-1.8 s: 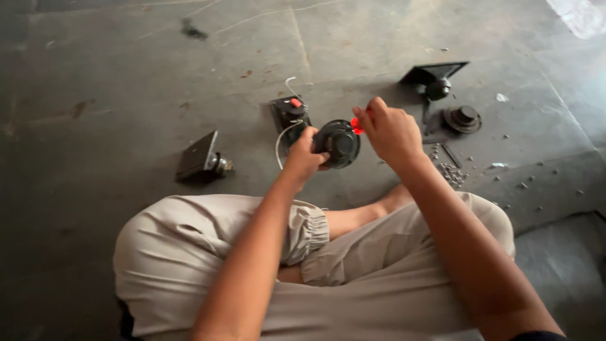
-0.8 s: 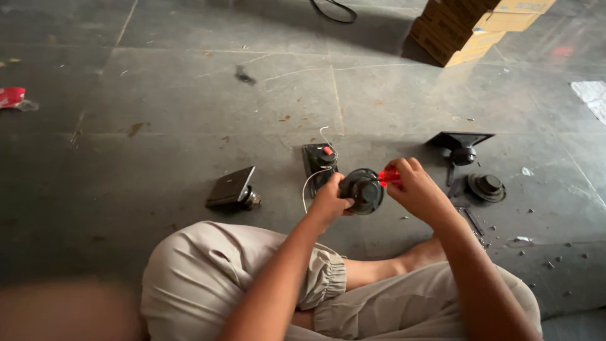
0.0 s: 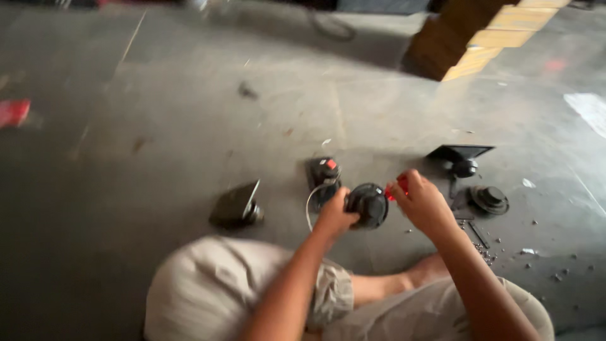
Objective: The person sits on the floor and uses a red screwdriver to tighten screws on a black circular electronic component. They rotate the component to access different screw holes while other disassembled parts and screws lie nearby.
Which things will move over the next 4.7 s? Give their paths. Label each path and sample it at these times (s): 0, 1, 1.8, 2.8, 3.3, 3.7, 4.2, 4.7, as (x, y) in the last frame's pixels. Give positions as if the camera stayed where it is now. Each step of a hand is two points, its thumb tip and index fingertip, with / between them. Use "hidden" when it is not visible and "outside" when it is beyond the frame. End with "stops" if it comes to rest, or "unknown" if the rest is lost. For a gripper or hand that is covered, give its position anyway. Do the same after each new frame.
black round speaker driver: (366, 206) (373, 203) (389, 196) (388, 185) (384, 181) stops
red-handled screwdriver: (396, 189) (408, 193) (425, 183) (418, 171) (409, 170) (410, 165) (415, 163) (417, 158)
left hand: (357, 215)/(352, 194) (360, 215)/(356, 196) (381, 206)/(375, 188) (379, 195)/(372, 179) (376, 191)/(370, 173) stops
right hand: (390, 185)/(400, 182) (401, 198)/(406, 178) (419, 185)/(424, 178) (413, 173)/(419, 164) (415, 175)/(408, 166) (410, 172)/(410, 150) (411, 171)/(415, 151) (413, 165)/(417, 145)

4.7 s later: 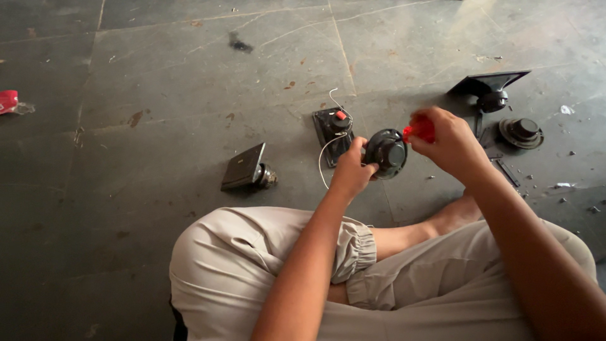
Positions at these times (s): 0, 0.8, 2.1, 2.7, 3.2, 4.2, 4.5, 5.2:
black round speaker driver: (385, 152) (386, 146) (389, 146) (387, 144) (387, 144) (386, 146) (375, 144) (384, 137)
red-handled screwdriver: (417, 131) (420, 132) (420, 131) (423, 131) (417, 132) (441, 129) (431, 131) (437, 124)
left hand: (376, 166)/(370, 145) (378, 162)/(371, 141) (381, 160)/(374, 140) (378, 157)/(371, 139) (375, 157)/(370, 136) (375, 158)/(363, 141) (369, 153)/(355, 129) (376, 159)/(363, 124)
right hand: (412, 140)/(416, 114) (419, 144)/(415, 120) (412, 133)/(424, 120) (415, 139)/(422, 123) (425, 138)/(409, 127) (433, 142)/(441, 120) (425, 138)/(433, 126) (426, 129)/(433, 118)

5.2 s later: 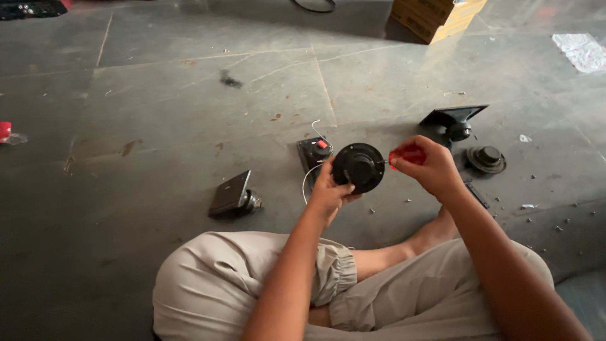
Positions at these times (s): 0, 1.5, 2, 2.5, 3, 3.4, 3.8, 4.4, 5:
red-handled screwdriver: (402, 157) (383, 158) (387, 160) (373, 158) (379, 155) (379, 162) (375, 161) (396, 154) (388, 159)
left hand: (353, 188)/(341, 157) (350, 178)/(335, 149) (353, 191)/(335, 148) (332, 151)/(341, 142) (341, 149)/(351, 140) (339, 154)/(349, 143) (337, 152)/(347, 143) (337, 154)/(349, 138) (333, 150)/(345, 137)
right hand: (393, 161)/(399, 152) (378, 158)/(390, 157) (384, 168)/(390, 155) (375, 168)/(375, 151) (378, 164)/(382, 150) (378, 172)/(378, 156) (378, 171)/(372, 156) (389, 167)/(397, 142) (380, 170)/(387, 147)

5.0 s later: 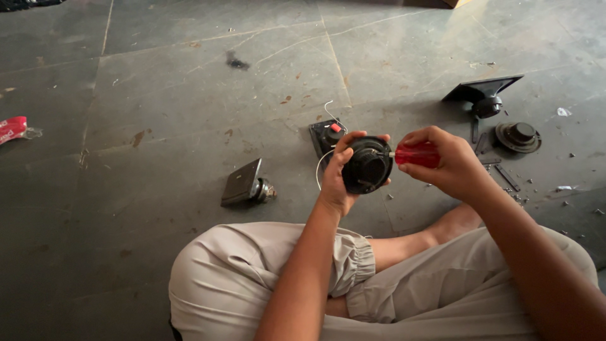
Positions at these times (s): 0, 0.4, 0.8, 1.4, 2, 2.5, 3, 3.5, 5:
red-handled screwdriver: (412, 155) (411, 155) (406, 157) (400, 162) (401, 162) (395, 162) (386, 152) (400, 164) (415, 148)
left hand: (350, 149)/(363, 133) (350, 149)/(363, 132) (351, 151)/(363, 133) (359, 152)/(370, 134) (361, 157)/(371, 137) (361, 153)/(372, 136) stops
right hand: (403, 168)/(411, 142) (402, 166)/(411, 142) (399, 169)/(408, 144) (397, 171)/(404, 153) (399, 171)/(405, 154) (399, 172)/(395, 150) (402, 161)/(392, 153) (399, 175)/(403, 151) (411, 161)/(414, 130)

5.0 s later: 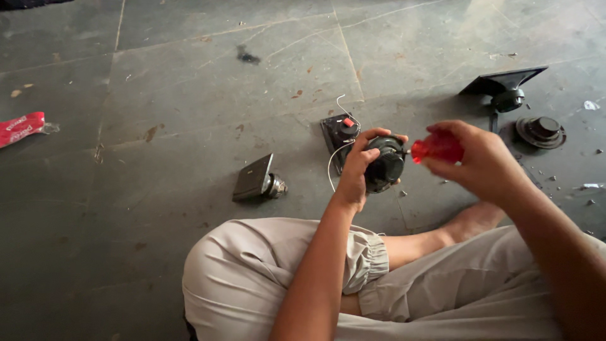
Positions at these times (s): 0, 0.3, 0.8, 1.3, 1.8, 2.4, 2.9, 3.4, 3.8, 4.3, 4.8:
red-handled screwdriver: (432, 149) (422, 156) (421, 158) (415, 158) (423, 151) (430, 148) (419, 157) (430, 149) (428, 148) (430, 151) (430, 145)
left hand: (375, 152)/(387, 134) (374, 152)/(386, 132) (375, 152)/(386, 135) (374, 151)/(386, 134) (376, 151)/(387, 134) (373, 148)/(385, 131) (372, 145)/(384, 130) (372, 144)/(385, 127) (373, 145)/(386, 129) (375, 147)/(387, 131) (362, 129)/(385, 124)
right hand: (428, 163)/(431, 130) (422, 155)/(429, 157) (417, 167)/(417, 139) (417, 170)/(416, 156) (428, 149)/(444, 143) (428, 166)/(432, 126) (413, 165)/(413, 148) (422, 162)/(423, 134) (424, 152)/(439, 129) (425, 165)/(423, 122) (421, 154)/(434, 133)

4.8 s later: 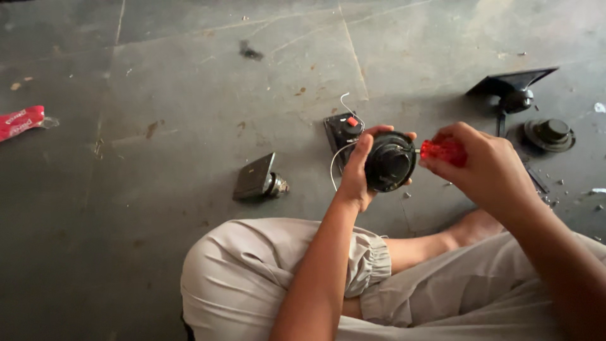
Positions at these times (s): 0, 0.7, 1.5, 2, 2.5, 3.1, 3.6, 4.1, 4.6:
red-handled screwdriver: (437, 152) (433, 149) (432, 145) (437, 141) (439, 140) (430, 149) (451, 137) (446, 141) (442, 141)
right hand: (427, 160)/(441, 138) (428, 149)/(453, 139) (431, 150)/(449, 127) (429, 144)/(439, 124) (436, 152)/(441, 125) (430, 158)/(421, 139) (446, 150)/(451, 121) (437, 155)/(446, 129) (432, 153)/(443, 127)

